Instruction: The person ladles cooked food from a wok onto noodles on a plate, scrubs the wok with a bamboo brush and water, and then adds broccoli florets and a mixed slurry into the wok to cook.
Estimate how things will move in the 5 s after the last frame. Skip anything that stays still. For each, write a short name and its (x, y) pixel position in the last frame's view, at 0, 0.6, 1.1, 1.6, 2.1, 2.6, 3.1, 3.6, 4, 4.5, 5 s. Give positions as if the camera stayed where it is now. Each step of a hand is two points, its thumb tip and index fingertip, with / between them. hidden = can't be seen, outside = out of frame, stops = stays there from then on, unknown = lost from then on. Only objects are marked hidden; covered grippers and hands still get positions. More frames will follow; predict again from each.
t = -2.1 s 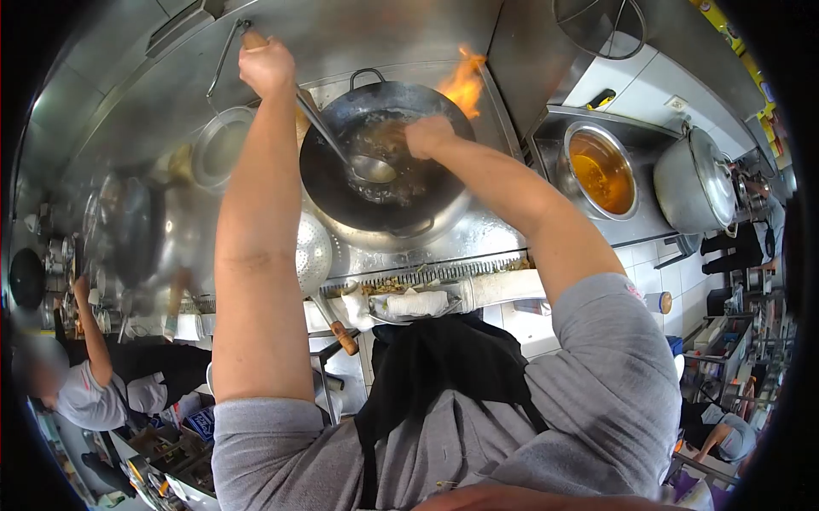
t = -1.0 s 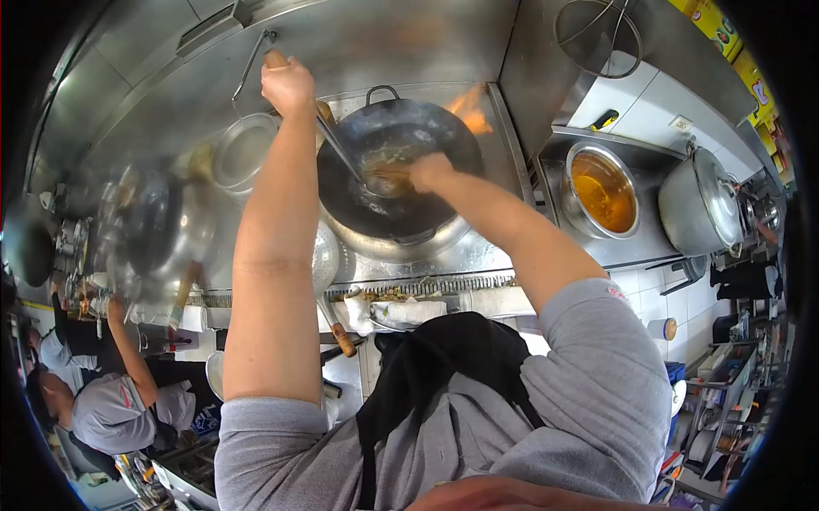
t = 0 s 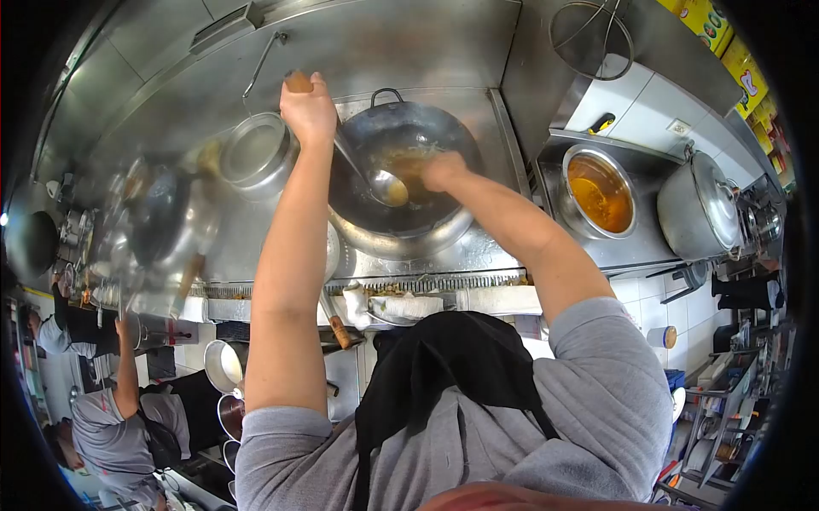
steel ladle with wooden handle: (351, 158) (359, 218) (335, 179) (390, 203) (311, 217) (280, 215) (287, 219) (537, 227) (521, 287) (501, 261) (501, 261)
bamboo wok brush: (412, 169) (423, 181) (432, 155) (474, 124) (418, 157) (378, 153) (433, 168) (579, 239) (580, 284) (452, 226) (346, 151)
left hand: (319, 76)/(311, 85) (335, 245)/(331, 255) (294, 137)/(296, 150) (444, 262)/(420, 260) (267, 256)/(269, 262) (239, 249)/(241, 253) (205, 258)/(217, 263) (576, 252)/(583, 230) (529, 360)/(532, 360) (355, 302)/(334, 283) (349, 314)/(333, 299)
right hand: (435, 186)/(432, 175) (449, 189)/(446, 185) (459, 170)/(459, 165) (500, 146)/(485, 122) (460, 185)/(437, 161) (418, 190)/(397, 155) (468, 212)/(456, 167) (567, 290)/(595, 253) (573, 332)/(596, 294) (475, 263)/(483, 227) (360, 158)/(363, 155)

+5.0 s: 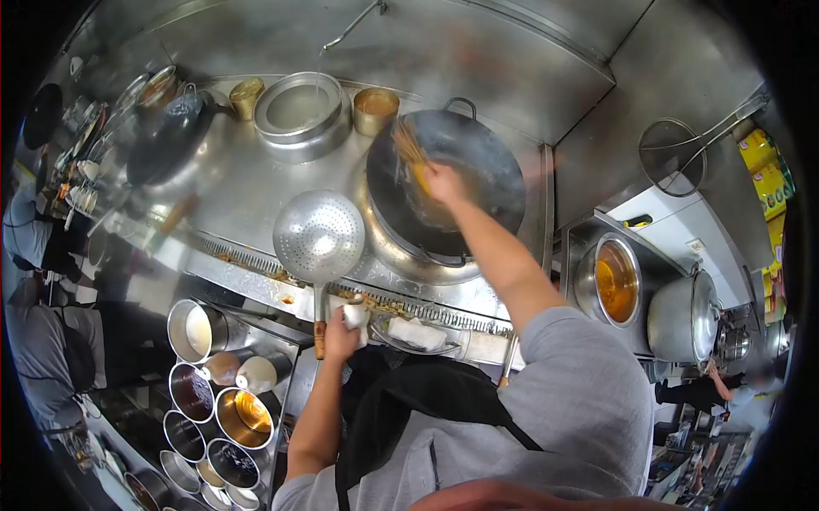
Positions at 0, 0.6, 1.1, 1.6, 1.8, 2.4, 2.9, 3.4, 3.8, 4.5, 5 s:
bamboo wok brush: (415, 156) (435, 160) (483, 169) (416, 208) (496, 245) (492, 210) (482, 213) (449, 143) (487, 231) (500, 163) (499, 218)
folded white cloth: (354, 319) (449, 266) (355, 197) (357, 208) (368, 205) (369, 209) (369, 209) (351, 246) (300, 329) (317, 324) (305, 330)
left hand: (357, 325)/(345, 304) (457, 256)/(453, 265) (372, 193)/(346, 190) (373, 207)/(347, 206) (379, 206)/(352, 201) (385, 216)/(357, 204) (385, 216)/(356, 205) (356, 241)/(343, 232) (295, 325)/(298, 321) (313, 319)/(320, 314) (299, 326)/(300, 324)
right hand: (427, 170)/(428, 167) (446, 172)/(451, 174) (493, 183)/(494, 179) (436, 219)/(435, 206) (512, 246)/(509, 242) (504, 214)/(506, 211) (506, 230)/(502, 218) (448, 169)/(453, 159) (493, 227)/(487, 223) (507, 168)/(514, 169) (515, 221)/(511, 217)

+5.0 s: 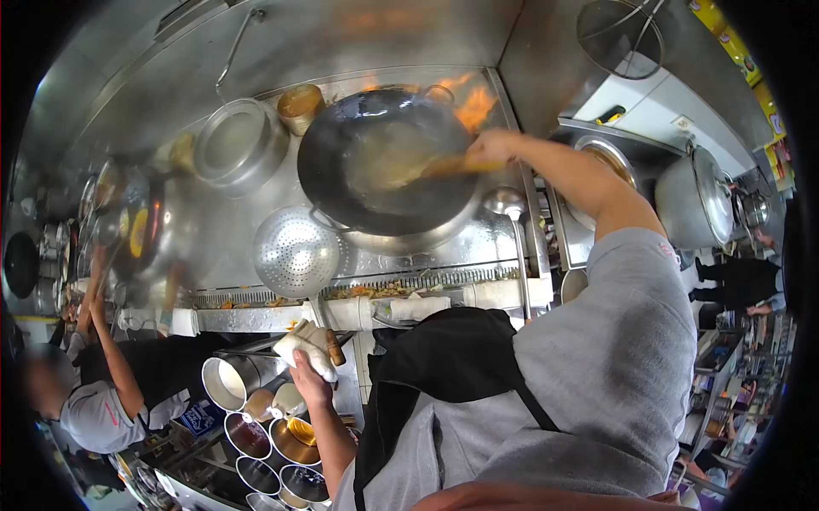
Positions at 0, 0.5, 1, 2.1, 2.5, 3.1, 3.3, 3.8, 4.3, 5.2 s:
black wok: (388, 161) (388, 161) (388, 161) (370, 158) (367, 156) (366, 156) (374, 154) (379, 159) (384, 158) (383, 169)
bamboo wok brush: (454, 166) (374, 123) (409, 141) (427, 175) (389, 199) (407, 193) (447, 123) (365, 139) (390, 144) (426, 205)
folded white cloth: (307, 350) (303, 374) (287, 363) (303, 217) (252, 261) (294, 200) (310, 210) (324, 219) (311, 216) (311, 224)
left hand: (297, 351)/(301, 346) (290, 377)/(298, 370) (275, 372)/(279, 366) (299, 215)/(291, 216) (227, 269)/(237, 252) (291, 194)/(290, 198) (320, 203)/(296, 208) (328, 220)/(312, 214) (313, 209)/(302, 214) (330, 234)/(325, 225)
right hand: (471, 164)/(468, 160) (378, 150)/(385, 142) (407, 142)/(416, 138) (438, 181)/(431, 165) (401, 205)/(399, 188) (422, 199)/(418, 184) (455, 128)/(458, 122) (368, 154)/(374, 150) (394, 154)/(401, 154) (452, 210)/(447, 194)

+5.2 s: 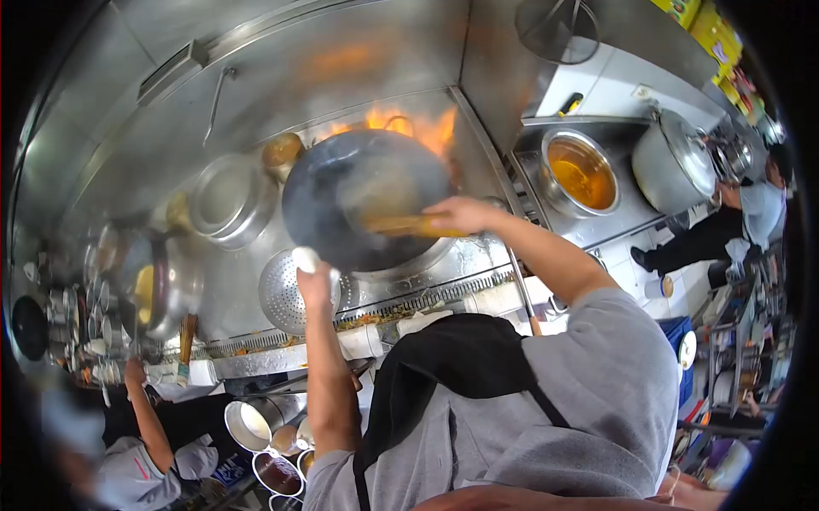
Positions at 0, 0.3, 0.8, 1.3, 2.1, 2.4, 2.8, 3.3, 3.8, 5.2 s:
black wok: (367, 201) (366, 206) (380, 174) (359, 198) (372, 190) stops
bamboo wok brush: (412, 226) (482, 196) (467, 200) (469, 148) (443, 90) (341, 221) (503, 107) (487, 265) (493, 272) (493, 272)
folded white cloth: (310, 262) (283, 244) (326, 198) (286, 250) (380, 266) (375, 271) (363, 331) (360, 339) stops
left hand: (328, 266)/(322, 259) (300, 252)/(291, 245) (345, 224)/(316, 206) (303, 260)/(286, 252) (385, 259)/(387, 260) (374, 267)/(378, 267) (365, 344)/(350, 328) (362, 349)/(336, 332) (445, 464)/(429, 460) outside
right hand: (434, 225)/(427, 212) (503, 211)/(499, 202) (475, 204)/(472, 205) (479, 160)/(472, 160) (439, 120)/(448, 111) (357, 222)/(354, 215) (495, 129)/(501, 125) (489, 308)/(484, 299) (484, 330)/(486, 326) (459, 416)/(459, 410)

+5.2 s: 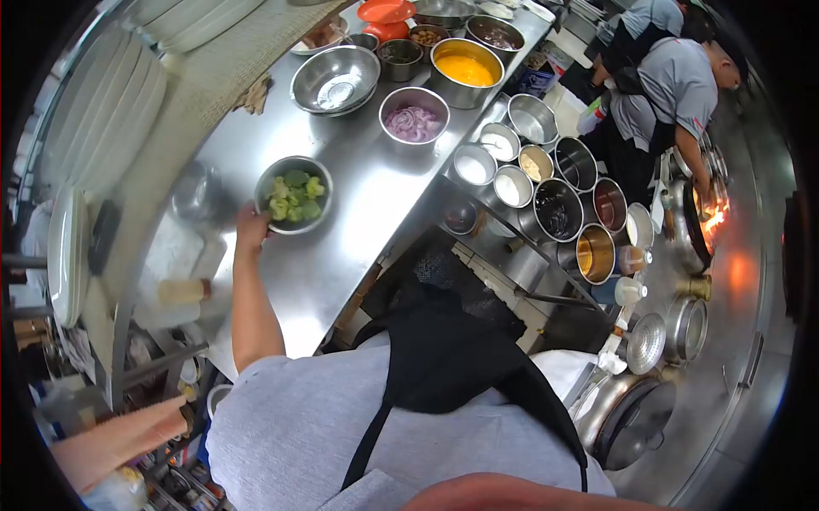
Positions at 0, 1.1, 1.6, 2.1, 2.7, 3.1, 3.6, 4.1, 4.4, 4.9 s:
steel ladle with wooden handle: (585, 391) (559, 480) (644, 474) (701, 383) (709, 365) (698, 429) (635, 477) (635, 477) (630, 470) (636, 441)
small steel bowl: (293, 195) (625, 409) (646, 405) (681, 359) (682, 359) (692, 408) (686, 441) (678, 439) (662, 394) (499, 211)
broccoli florets: (294, 197) (591, 361) (613, 362) (631, 336) (631, 339) (652, 388) (636, 423) stops
left hand: (268, 212)/(266, 207) (604, 387)/(612, 375) (625, 385)/(637, 376) (656, 347)/(658, 340) (660, 349)/(661, 342) (672, 392)/(679, 384) (672, 418)/(687, 420) (663, 411)/(684, 407) (637, 369)/(653, 345) (456, 207)/(454, 186)
right hand: (517, 371)/(519, 374) (521, 459)/(518, 461) (610, 475)/(615, 474) (686, 387)/(688, 387) (707, 372)/(705, 372) (688, 438)/(686, 437) (595, 485)/(607, 482) (581, 491)/(601, 488) (594, 474)/(612, 476) (632, 426)/(627, 432)

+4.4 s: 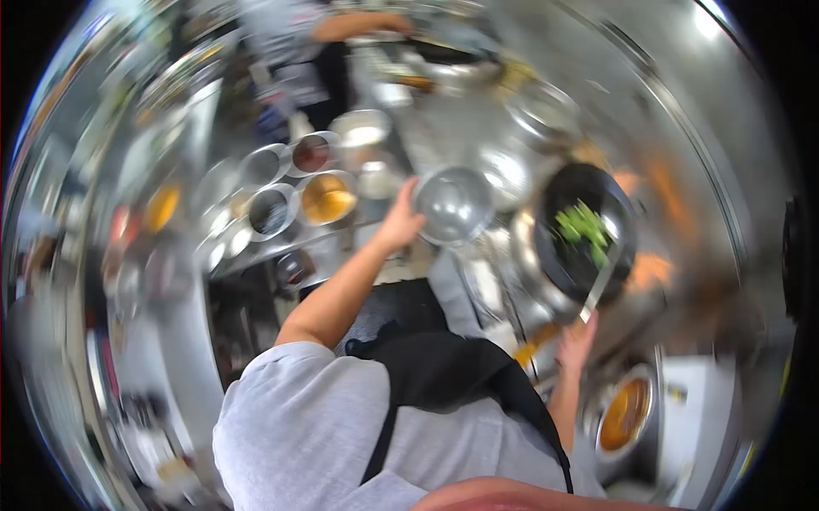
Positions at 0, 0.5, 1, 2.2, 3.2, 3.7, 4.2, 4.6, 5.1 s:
steel ladle with wooden handle: (601, 281) (557, 256) (566, 278) (559, 112) (618, 214) (596, 134) (564, 105) (614, 149) (626, 186)
small steel bowl: (453, 206) (182, 285) (135, 358) hidden hidden hidden hidden hidden hidden
left hand: (422, 220)/(416, 184) (178, 304)/(174, 294) (197, 325)/(197, 319) (459, 178)/(464, 171) (561, 246)/(563, 244) (499, 234)/(513, 229) (463, 204)/(476, 193) (499, 196)/(513, 192) (479, 196)/(500, 198)
right hand: (567, 330)/(595, 307) (533, 251)/(533, 262) (526, 294)/(530, 297) (545, 120)/(547, 118) (617, 235)/(620, 233) (580, 167)/(596, 152) (567, 107)/(564, 107) (619, 163)/(620, 166) (602, 218)/(620, 206)

